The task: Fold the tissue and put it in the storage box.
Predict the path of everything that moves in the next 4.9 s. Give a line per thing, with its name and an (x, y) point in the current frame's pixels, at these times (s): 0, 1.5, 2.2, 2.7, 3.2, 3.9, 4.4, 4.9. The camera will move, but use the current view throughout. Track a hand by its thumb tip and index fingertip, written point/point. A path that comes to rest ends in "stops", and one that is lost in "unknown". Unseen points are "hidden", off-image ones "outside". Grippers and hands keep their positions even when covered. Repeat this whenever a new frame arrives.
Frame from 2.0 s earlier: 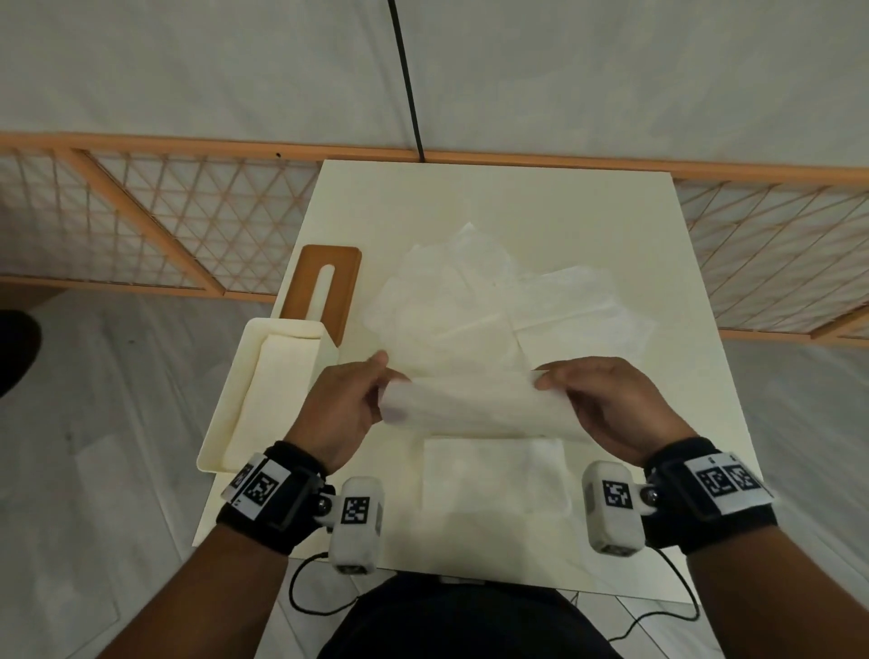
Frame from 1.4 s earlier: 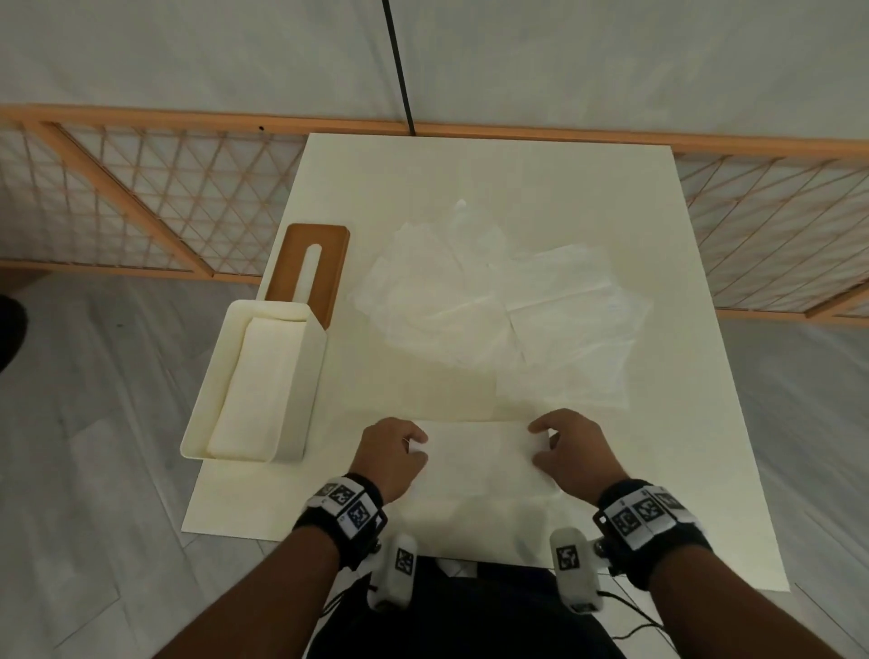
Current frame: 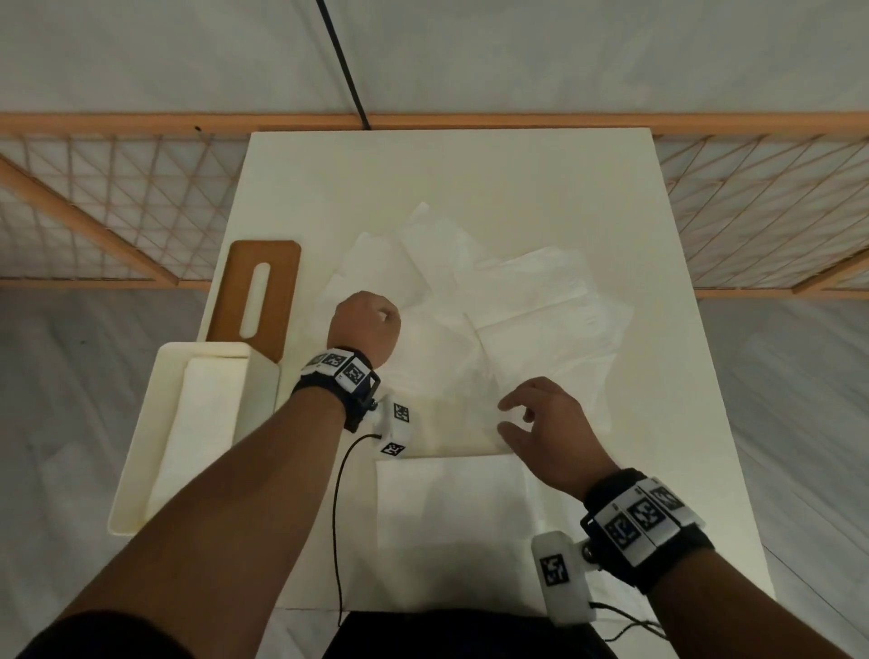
white tissue: (418, 347) (406, 403) (411, 462) (448, 510) (450, 509) stops
left hand: (390, 310)/(396, 313) (320, 407)/(330, 387) (352, 451)/(350, 419) (389, 496)/(389, 481) (373, 496)/(371, 489) (431, 375)/(431, 370) (431, 371)/(424, 381) (425, 385)/(426, 390)
right hand: (501, 427)/(498, 411) (497, 400)/(476, 388) (497, 445)/(490, 408) (521, 500)/(505, 464) (524, 485)/(533, 450) (530, 471)/(536, 448) (513, 445)/(513, 426) (503, 454)/(500, 437)

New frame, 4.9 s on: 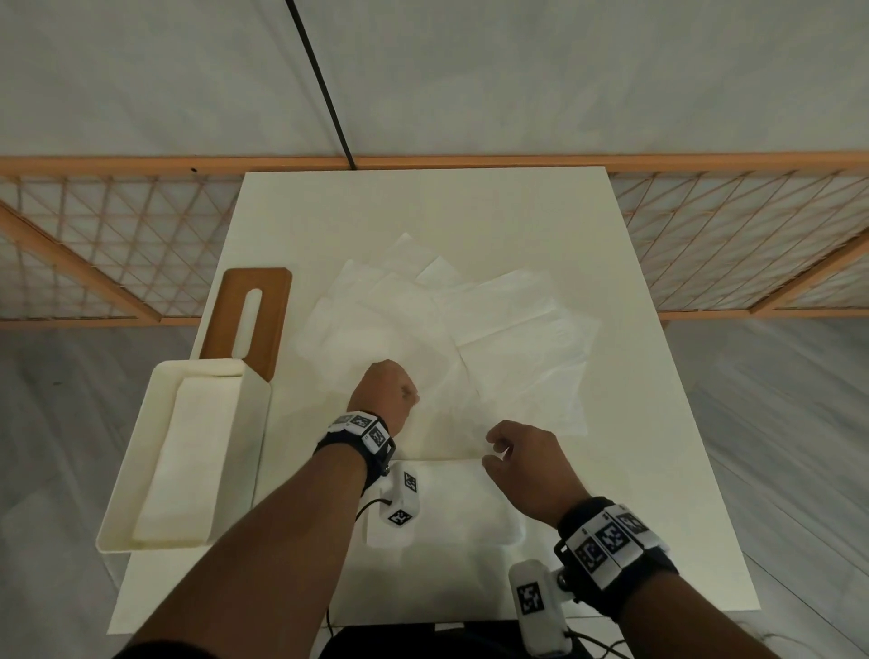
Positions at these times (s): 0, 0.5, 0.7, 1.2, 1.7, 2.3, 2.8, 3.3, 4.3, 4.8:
white tissue: (391, 351) (391, 351) (395, 353) (398, 352) (404, 375) (440, 388) (443, 420) (427, 408) (447, 500) (445, 501)
left hand: (414, 398)/(415, 402) (418, 392)/(413, 394) (414, 386)/(413, 388) (392, 361)/(385, 360) (408, 332)/(403, 344) (381, 389)/(382, 376) (408, 426)/(416, 419) (358, 423)/(370, 405) (380, 504)/(382, 487) (374, 497)/(378, 485)
right hand: (490, 455)/(487, 440) (491, 462)/(487, 448) (489, 458)/(487, 445) (442, 376)/(438, 340) (414, 365)/(414, 356) (483, 342)/(482, 341) (494, 364)/(483, 362) (497, 407)/(486, 397) (508, 504)/(498, 475) (508, 504)/(502, 477)

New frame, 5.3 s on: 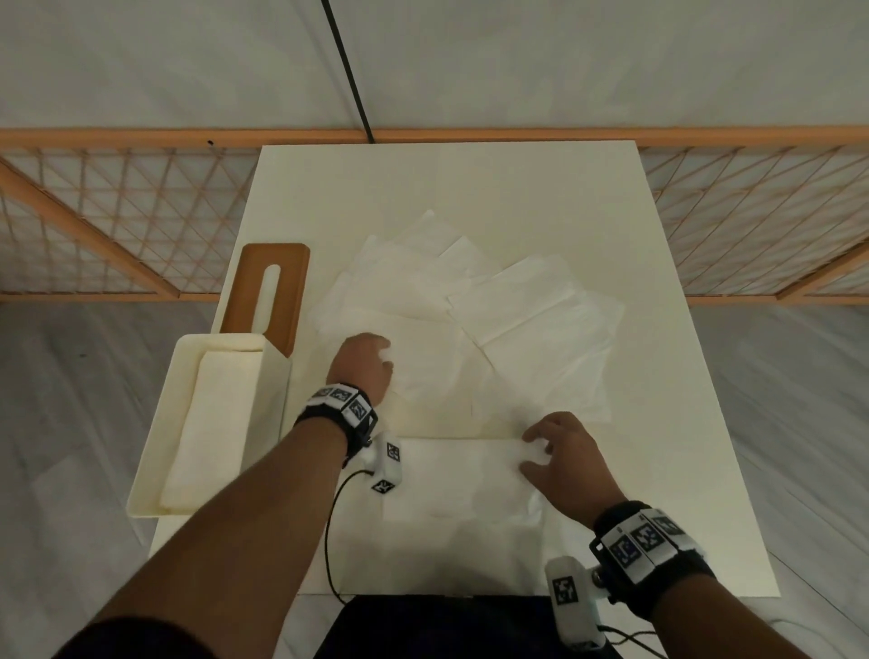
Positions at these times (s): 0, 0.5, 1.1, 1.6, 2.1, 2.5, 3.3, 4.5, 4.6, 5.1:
white tissue: (407, 353) (412, 358) (431, 403) (465, 464) (446, 439) (450, 500) (454, 485) (450, 501) stops
white tissue: hidden hidden hidden hidden hidden (396, 356) (396, 356) (417, 351) (421, 356) (415, 404)
left hand: (387, 359)/(386, 344) (377, 344)/(378, 354) (306, 337)/(353, 343) (418, 450)/(418, 431) (376, 431)/(389, 406) (353, 440)/(374, 443) (398, 458)/(399, 452) (404, 343)/(406, 343) (413, 349)/(410, 355) (360, 396)/(358, 365)
right hand: (524, 470)/(523, 446) (507, 433)/(505, 409) (485, 380)/(476, 381) (495, 409)/(491, 394) (514, 403)/(510, 405) (544, 434)/(521, 439) (524, 457)/(517, 445) (501, 419)/(499, 372) (484, 408)/(488, 326) (477, 379)/(470, 363)

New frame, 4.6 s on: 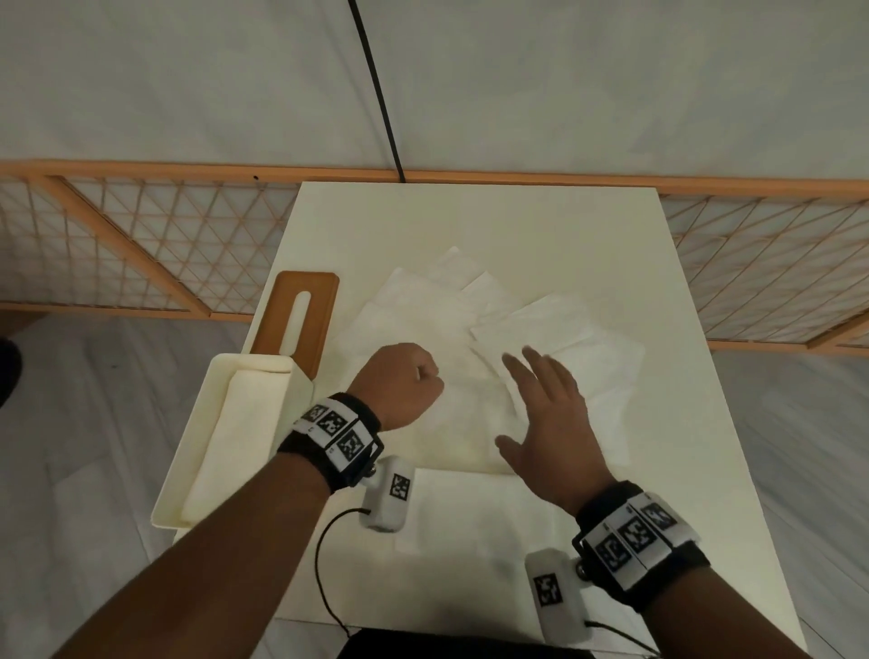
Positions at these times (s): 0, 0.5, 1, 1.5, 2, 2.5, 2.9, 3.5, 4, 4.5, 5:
white tissue: (441, 387) (436, 433) (432, 446) (374, 444) (357, 454) (428, 434) (447, 418) (447, 466) (475, 528) (473, 513) (474, 520)
white tissue: hidden (494, 385) (513, 397) (483, 400) (482, 408) stops
left hand: (433, 380)/(430, 385) (380, 423)/(380, 392) (383, 428)/(374, 395) (341, 458)/(327, 429) (352, 441)/(329, 417) (360, 441)/(372, 405) (354, 415)/(373, 401) (374, 439)/(378, 425) (409, 507)/(395, 490) (406, 492)/(393, 486) (410, 479)/(396, 476)
right hand: (501, 442)/(507, 362) (496, 413)/(489, 397) (523, 420)/(506, 428) (532, 411)/(523, 410) (516, 393)/(545, 359) (495, 407)/(481, 399) (526, 414)/(512, 404) (525, 463)/(522, 440) (535, 519)/(534, 500) (535, 509)/(528, 489) (536, 513)/(529, 494)

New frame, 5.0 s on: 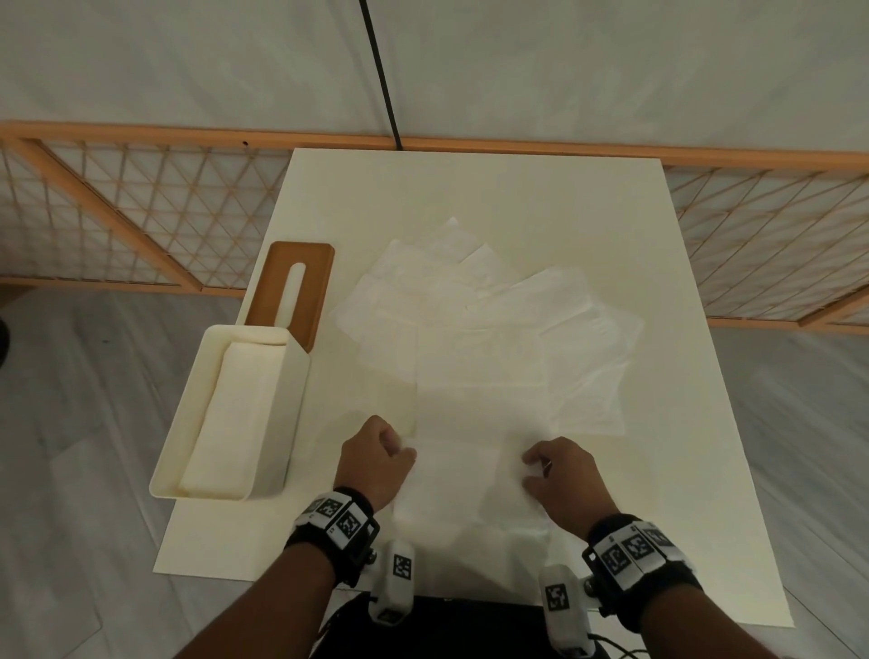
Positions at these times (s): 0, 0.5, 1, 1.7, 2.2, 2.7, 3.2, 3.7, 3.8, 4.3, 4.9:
white tissue: (481, 382) (481, 382) (483, 381) (425, 404) (462, 377) (459, 435) (468, 489) stops
left hand: (409, 450)/(395, 446) (439, 404)/(406, 372) (442, 349)/(446, 329) (366, 400)/(331, 350) (365, 382)/(367, 326) (361, 401)/(376, 406) (410, 464)/(411, 452) (415, 459)/(414, 456) (410, 444)/(408, 440) (422, 369)/(426, 374) (419, 361)/(417, 360)
right hand: (533, 482)/(526, 464) (521, 486)/(510, 470) (520, 487)/(514, 475) (485, 378)/(474, 370) (532, 367)/(519, 354) (540, 384)/(534, 382) (526, 470)/(527, 447) (535, 470)/(530, 450) (533, 463)/(531, 442) (527, 454)/(529, 444) (510, 425)/(508, 400)

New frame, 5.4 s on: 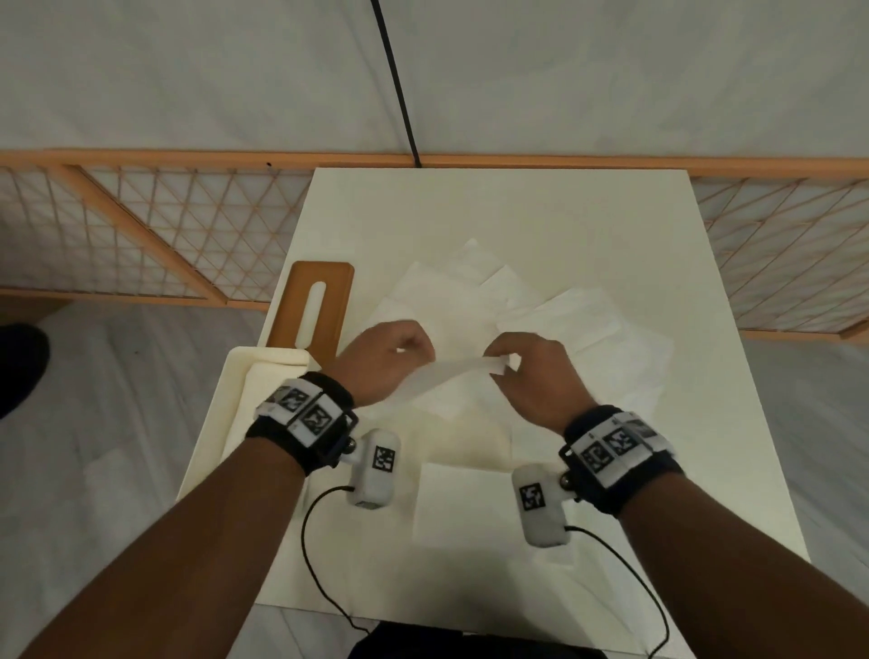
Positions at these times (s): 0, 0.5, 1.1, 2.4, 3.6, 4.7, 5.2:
white tissue: (441, 380) (468, 401) (459, 445) (493, 511) stops
left hand: (433, 348)/(434, 356) (409, 397)/(418, 385) (403, 405)/(402, 381) (437, 491)/(425, 483) (437, 421)/(433, 408) (432, 357)/(432, 343) (392, 274)/(381, 253)
right hand: (495, 366)/(486, 363) (534, 379)/(519, 370) (510, 440)/(508, 394) (551, 498)/(547, 475) (544, 480)/(550, 453) (542, 445)/(545, 432) (470, 363)/(485, 374)

